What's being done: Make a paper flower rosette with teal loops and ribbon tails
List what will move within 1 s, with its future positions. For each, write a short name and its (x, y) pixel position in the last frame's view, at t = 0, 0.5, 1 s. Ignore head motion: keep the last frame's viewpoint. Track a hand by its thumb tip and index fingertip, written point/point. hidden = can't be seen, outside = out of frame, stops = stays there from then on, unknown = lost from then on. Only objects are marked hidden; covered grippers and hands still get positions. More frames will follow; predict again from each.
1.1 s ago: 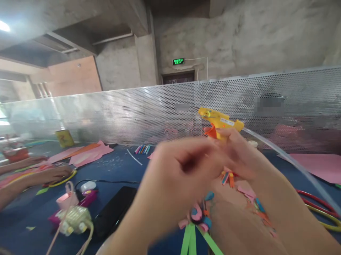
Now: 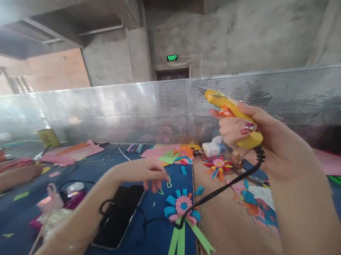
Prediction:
yellow hot glue gun with black cord: (234, 115) (254, 110) (240, 115)
teal paper loop: (200, 191) (203, 193) (205, 196)
left hand: (169, 177)/(169, 186) (204, 192)/(201, 189) (205, 201)/(204, 195)
right hand: (238, 106)/(230, 105) (259, 100)/(266, 105) (248, 105)/(256, 116)

